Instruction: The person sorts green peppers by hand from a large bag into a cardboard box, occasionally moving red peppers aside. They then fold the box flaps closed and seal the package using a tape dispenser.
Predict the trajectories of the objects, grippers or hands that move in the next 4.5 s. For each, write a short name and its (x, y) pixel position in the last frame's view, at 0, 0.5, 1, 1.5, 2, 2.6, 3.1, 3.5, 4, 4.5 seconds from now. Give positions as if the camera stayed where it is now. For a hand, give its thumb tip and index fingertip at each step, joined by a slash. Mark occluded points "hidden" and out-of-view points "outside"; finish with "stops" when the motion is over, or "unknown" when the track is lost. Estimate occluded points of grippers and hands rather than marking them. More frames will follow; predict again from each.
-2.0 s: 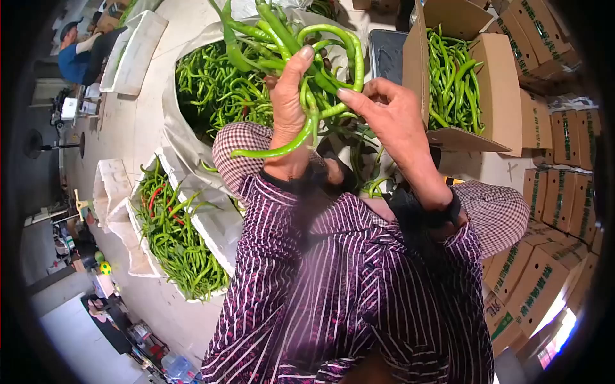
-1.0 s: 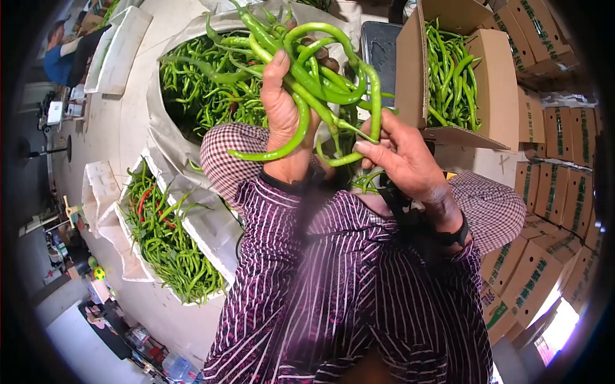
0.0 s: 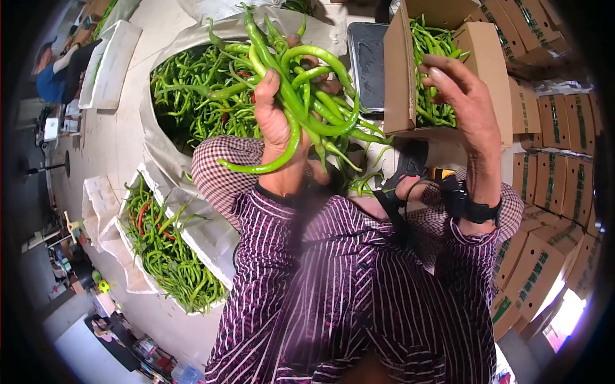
bunch of green peppers: (293, 88) (313, 96) (312, 106) (340, 123) (306, 114) (319, 108) (318, 105) (315, 109) (327, 103) (327, 100)
curly green pepper: (312, 51) (344, 67) (390, 61) (364, 93) hidden hidden hidden hidden hidden hidden
long hooked green pepper: (298, 108) (329, 115) (368, 111) hidden hidden (359, 126) (368, 128) (502, 76) (437, 49) (482, 48)
curved green pepper: (277, 164) (290, 166) (288, 165) (303, 162) (276, 173) (296, 162) (297, 164) (291, 171) (305, 160) (303, 164)
left hand: (263, 73)/(293, 40) (304, 80)/(329, 66) (303, 82)/(321, 73) (321, 83)/(336, 85) (288, 82)/(300, 77) (302, 81)/(307, 78) (294, 76)/(301, 67) (290, 76)/(298, 69) (309, 73)/(315, 71) (312, 77)/(321, 78)
right hand: (434, 70)/(425, 62) (356, 70)/(362, 78) (404, 69)/(407, 79) (378, 110)/(371, 108) (457, 149)/(444, 145) (367, 142)/(374, 144) (376, 146)/(379, 146) (517, 107)/(511, 96) (443, 54)/(447, 54) (486, 44)/(486, 53)

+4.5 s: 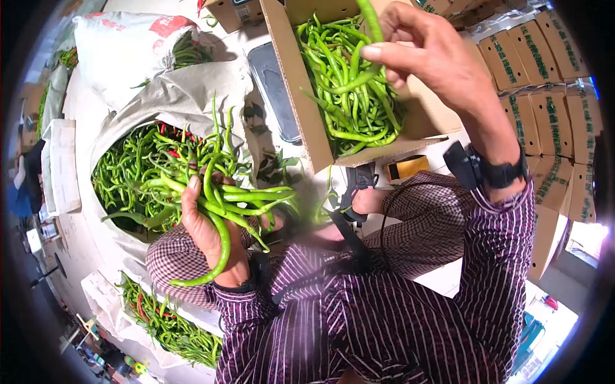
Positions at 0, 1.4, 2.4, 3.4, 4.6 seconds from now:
bunch of green peppers: (216, 195) (209, 213) (224, 202) (201, 197) (215, 194)
slender green pepper: hidden (240, 226) (346, 80) hidden hidden
pale green pepper: hidden (203, 216) (207, 194) (214, 186) (280, 203)
curved green pepper: (218, 269) (215, 272) (233, 269) (237, 267) (236, 259)
left hand: (192, 181)/(204, 172) (186, 194)/(197, 180) (220, 192)/(227, 178) (199, 199)/(208, 161) (207, 178)/(206, 166)
right hand: (370, 42)/(379, 52) (260, 235)/(260, 225) (380, 114)/(373, 106) (238, 213)/(237, 192) (305, 201)/(300, 185)

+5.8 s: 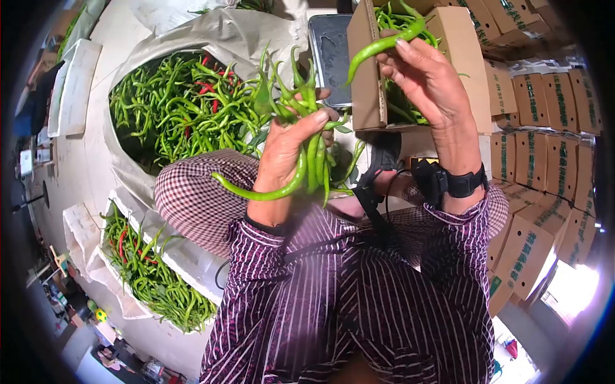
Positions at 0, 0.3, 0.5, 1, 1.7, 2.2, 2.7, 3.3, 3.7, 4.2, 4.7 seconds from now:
bunch of green peppers: (309, 130) (302, 131) (301, 127) (311, 131) (284, 115) (313, 112) (326, 112) (342, 134) (352, 143) (393, 141) (460, 140)
thick green pepper: (384, 43) (428, 47) (398, 66) hidden hidden hidden hidden hidden hidden hidden hidden
curved green pepper: (279, 194) (277, 187) (273, 187) (281, 185) (258, 175) (285, 186) (289, 197) (260, 215) (268, 215) (277, 215) (365, 85)
left hand: (322, 116)/(325, 93) (301, 102)/(313, 87) (294, 100)/(312, 85) (302, 100)/(309, 90) (263, 94)/(275, 86) (300, 95)/(319, 81) (317, 122)/(314, 88) (270, 102)/(275, 89) (247, 119)/(234, 87) (240, 93)/(266, 75) (434, 14)/(426, 2)
right hand: (405, 42)/(385, 37) (448, 55)/(442, 45) (462, 57)/(456, 50) (321, 143)/(332, 122) (413, 89)/(389, 86) (310, 135)/(333, 102) (322, 114)/(311, 98) (352, 142)/(325, 124) (352, 156)/(338, 128) (400, 151)/(378, 116) (469, 136)/(459, 107)

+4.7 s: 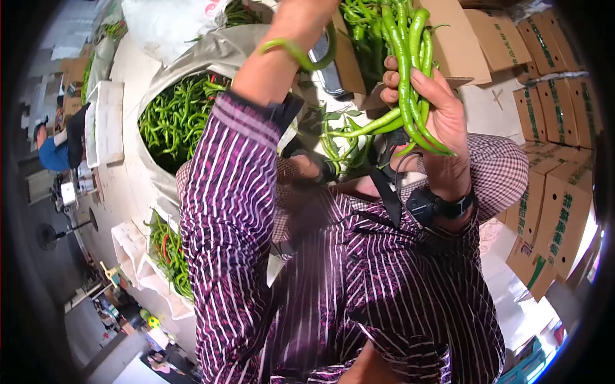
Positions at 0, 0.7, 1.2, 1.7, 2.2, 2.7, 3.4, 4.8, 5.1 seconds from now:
bunch of green peppers: (411, 82) (490, 77) outside (371, 9) (390, 27) outside (388, 1) hidden hidden
curved green pepper: (307, 62) (385, 31) hidden hidden hidden hidden hidden hidden hidden
left hand: outside outside (491, 40)/(438, 8) outside outside outside (422, 30)/(408, 8) (233, 149)/(226, 136) (245, 123)/(242, 108)
right hand: (417, 73)/(399, 48) (497, 71)/(484, 45) (430, 41)/(437, 14) (365, 164)/(357, 135) (433, 82)/(420, 44) (395, 104)/(378, 96) (393, 101)/(381, 95) (310, 124)/(303, 128) (307, 125)/(306, 127)

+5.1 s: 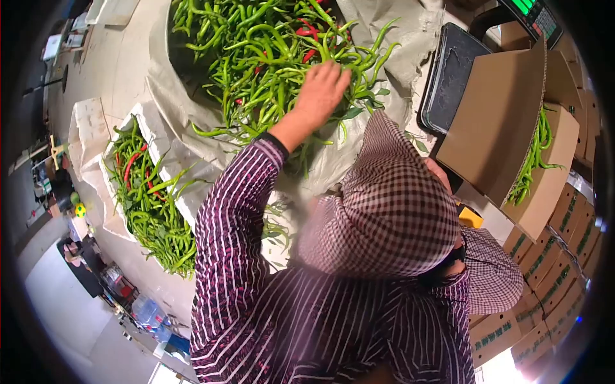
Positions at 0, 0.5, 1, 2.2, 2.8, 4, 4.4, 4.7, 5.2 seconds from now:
bunch of green peppers: hidden hidden (324, 86) (327, 86) (307, 82) hidden hidden outside (490, 204)
small green pepper: hidden hidden hidden (368, 73) (410, 58) hidden hidden hidden hidden
dark green leaf: hidden hidden hidden hidden hidden hidden hidden (485, 54) (492, 249)
left hand: (336, 88)/(347, 70) (323, 97)/(344, 68) (325, 72)/(347, 56) (314, 97)/(324, 89) (297, 99)/(288, 82) unknown
right hand: (421, 165)/(413, 161) (428, 167)/(418, 162) (418, 167)/(410, 162) (371, 74)/(368, 78) (425, 72)/(413, 70) (442, 158)/(421, 134) (418, 84)/(386, 51) (547, 123)/(509, 81) (510, 271)/(527, 237)

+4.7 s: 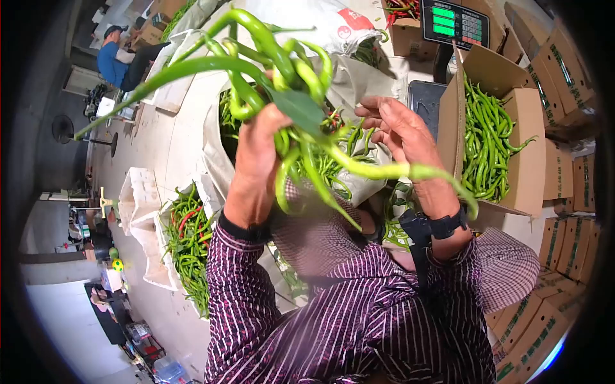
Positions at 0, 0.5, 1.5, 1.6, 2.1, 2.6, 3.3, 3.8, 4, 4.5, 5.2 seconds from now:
bunch of green peppers: (283, 101) (359, 156) (385, 202) (387, 199) (389, 192) (398, 186) (381, 184) (369, 187) (374, 182) (379, 180) (362, 187)
curly green pepper: hidden hidden hidden hidden (430, 167) (460, 171) (452, 164) (489, 231) hidden hidden hidden
slender green pepper: hidden hidden hidden hidden hidden hidden hidden hidden (386, 178) (416, 171) (501, 163)
dark green leaf: (300, 109) (390, 186) hidden hidden hidden hidden hidden hidden hidden hidden hidden
left hand: (281, 102)/(301, 93) (383, 171)/(376, 143) (384, 234)/(407, 194) (390, 231)/(411, 192) (403, 212)/(414, 188) (407, 210)/(412, 183) (388, 201)/(395, 174) (373, 204)/(384, 192) (380, 193)/(392, 180) (390, 189)/(392, 169) (367, 180)/(369, 165)
right hand: (385, 106)/(364, 104) (408, 192)/(412, 168) (423, 186)/(407, 160) (427, 188)/(412, 157) (432, 182)/(440, 137) (468, 164)/(469, 145) (460, 170)/(454, 157) (504, 207)/(499, 183) (453, 219)/(451, 203) (403, 190)/(408, 181) (533, 159)/(526, 154)

